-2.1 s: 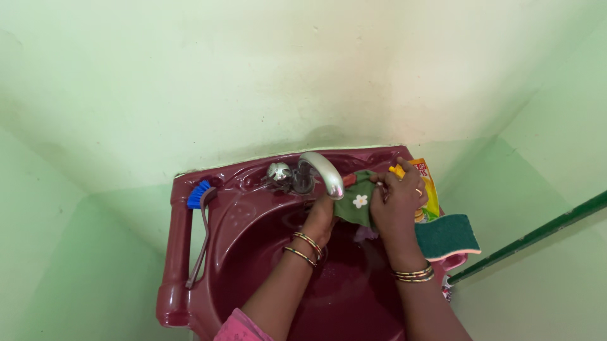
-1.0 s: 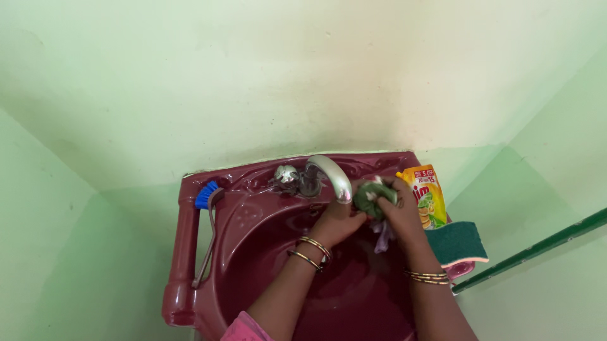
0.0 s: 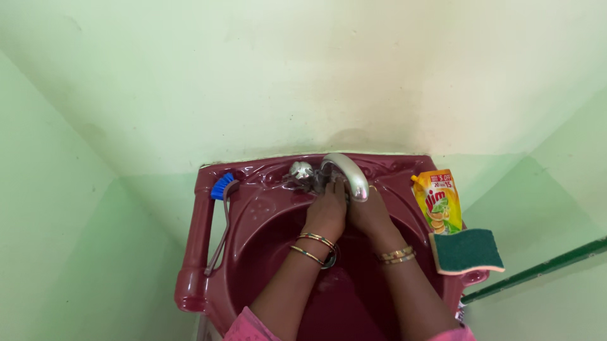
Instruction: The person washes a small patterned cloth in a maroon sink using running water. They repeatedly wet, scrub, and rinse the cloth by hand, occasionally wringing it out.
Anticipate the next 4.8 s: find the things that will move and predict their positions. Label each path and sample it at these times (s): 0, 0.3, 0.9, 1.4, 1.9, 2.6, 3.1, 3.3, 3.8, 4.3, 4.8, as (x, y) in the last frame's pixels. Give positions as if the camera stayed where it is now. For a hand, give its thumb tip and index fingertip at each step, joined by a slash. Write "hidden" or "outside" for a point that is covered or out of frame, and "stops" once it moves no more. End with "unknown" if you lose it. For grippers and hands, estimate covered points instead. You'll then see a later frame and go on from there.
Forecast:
small green and lilac floral cloth: (343, 188) (334, 194) (290, 203) (287, 199) (265, 187) (261, 199) (260, 222) (259, 219) (264, 223) (268, 205) (272, 215)
left hand: (337, 203)/(339, 179) (319, 202)/(321, 192) (288, 212)/(286, 180) (277, 193)/(278, 187) (257, 187)/(255, 179) (261, 218)/(252, 202) (247, 223)/(244, 216) (246, 218)/(244, 212) (250, 218)/(248, 210) (255, 189)/(252, 184) (258, 196)/(257, 192)
right hand: (343, 194)/(342, 184) (340, 200)/(336, 185) (297, 215)/(286, 187) (292, 211)/(281, 187) (272, 205)/(260, 182) (263, 235)/(252, 198) (269, 235)/(249, 210) (265, 225)/(247, 202) (259, 233)/(248, 204) (269, 213)/(258, 186) (266, 223)/(259, 192)

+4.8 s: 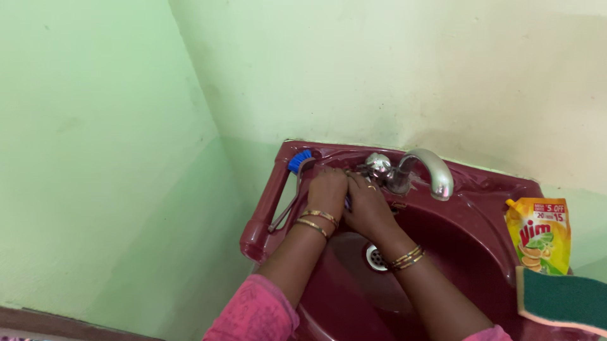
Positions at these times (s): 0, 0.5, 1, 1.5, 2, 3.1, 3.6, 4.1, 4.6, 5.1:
small green and lilac floral cloth: (347, 201) (338, 209) (323, 240) (311, 254) (301, 270) (353, 329) (352, 330) (359, 333) (372, 337) outside
left hand: (337, 181)/(337, 177) (324, 193)/(323, 189) (310, 238)/(309, 233) (303, 268)/(300, 246) (278, 273)/(289, 253) outside/(334, 322) (345, 320)/(337, 321) (355, 338)/(357, 314) (365, 338)/(358, 326) outside/(386, 339)
right hand: (341, 205)/(343, 173) (337, 215)/(329, 185) (318, 244)/(309, 228) (307, 266)/(301, 246) (302, 282)/(292, 256) (363, 339)/(343, 297) outside/(356, 307) (360, 335)/(360, 312) outside/(375, 323) outside/(394, 334)

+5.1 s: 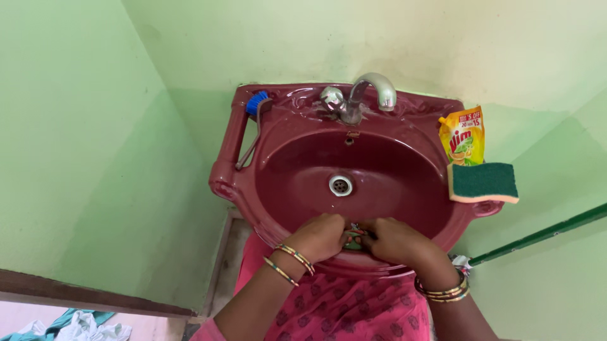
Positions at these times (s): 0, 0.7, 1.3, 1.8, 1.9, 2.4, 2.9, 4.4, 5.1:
small green and lilac floral cloth: (355, 237) (385, 241) (376, 202) (365, 201) (362, 201) (352, 195) (345, 202) (335, 172) (329, 178)
left hand: (351, 238)/(347, 236) (367, 239)/(367, 243) (376, 204)/(368, 199) (354, 174)/(356, 172) (356, 192)/(359, 186) (343, 184)/(346, 177) (338, 196)/(337, 190) (314, 180)/(321, 165) (314, 177)/(315, 173)
right hand: (362, 242)/(352, 231) (393, 240)/(388, 235) (382, 186)/(379, 182) (371, 176)/(370, 174) (370, 193)/(370, 188) (362, 192)/(358, 181) (349, 209)/(341, 197) (344, 184)/(347, 170) (339, 186)/(339, 169)

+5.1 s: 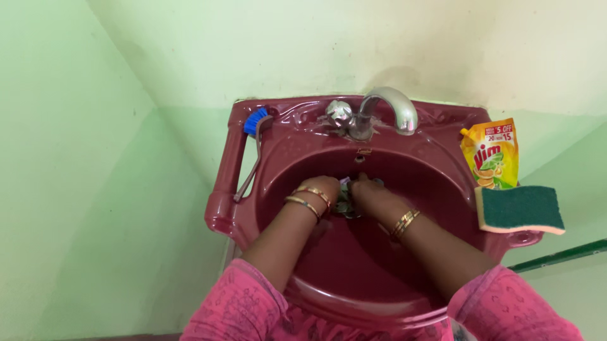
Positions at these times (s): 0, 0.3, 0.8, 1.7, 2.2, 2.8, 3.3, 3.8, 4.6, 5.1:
small green and lilac floral cloth: (345, 197) (331, 196) (314, 225) (325, 246) (336, 250) (349, 255) (356, 214) (380, 237) hidden hidden
left hand: (329, 198)/(330, 192) (324, 193)/(322, 189) (309, 214)/(309, 199) (318, 226)/(320, 217) (323, 187)/(321, 186) (342, 244)/(339, 246) (352, 212)/(348, 195) (372, 233)/(367, 231) (358, 208)/(364, 189) (336, 203)/(337, 189)
right hand: (357, 207)/(356, 186) (335, 208)/(329, 188) (321, 223)/(313, 207) (335, 251)/(323, 236) (331, 212)/(333, 194) (360, 254)/(359, 251) (362, 211)/(359, 195) (383, 228)/(385, 221) (375, 216)/(373, 197) (342, 212)/(336, 181)

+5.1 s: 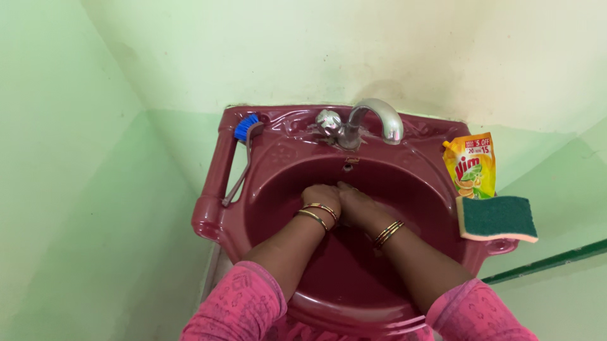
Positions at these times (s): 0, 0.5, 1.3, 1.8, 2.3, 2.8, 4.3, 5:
small green and lilac floral cloth: hidden (345, 168) (341, 192) (337, 205) (341, 157) (334, 178) (340, 161) (346, 165)
left hand: (327, 210)/(328, 196) (327, 178)/(321, 164) (342, 209)/(334, 180) (330, 212)/(324, 198) (328, 170)/(329, 159) (322, 181)/(320, 172) (327, 175)/(328, 156) (331, 175)/(336, 158)
right hand: (333, 218)/(327, 188) (340, 189)/(331, 171) (342, 208)/(341, 180) (340, 218)/(347, 188) (343, 180)/(338, 154) (337, 192)/(334, 169) (345, 178)/(340, 155) (349, 181)/(348, 159)

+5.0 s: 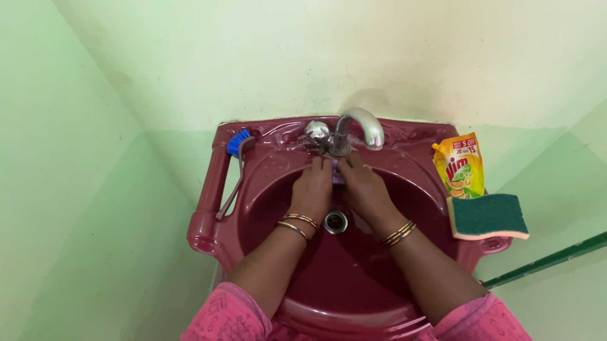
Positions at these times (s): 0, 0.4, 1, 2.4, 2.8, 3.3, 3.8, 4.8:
small green and lilac floral cloth: (337, 173) (340, 176) (346, 179) (341, 177) (337, 201) (323, 208) (309, 183) (280, 217)
left hand: (323, 184)/(327, 167) (326, 196)/(326, 190) (335, 192)/(340, 176) (333, 191)/(334, 170) (328, 199)/(328, 182) (310, 197)/(311, 193) (298, 182)/(294, 174) (349, 167)/(343, 151)
right hand: (341, 189)/(338, 168) (339, 198)/(335, 188) (356, 182)/(353, 175) (351, 185)/(345, 166) (335, 204)/(334, 181) (330, 210)/(316, 192) (314, 207)/(303, 180) (296, 245)/(296, 239)

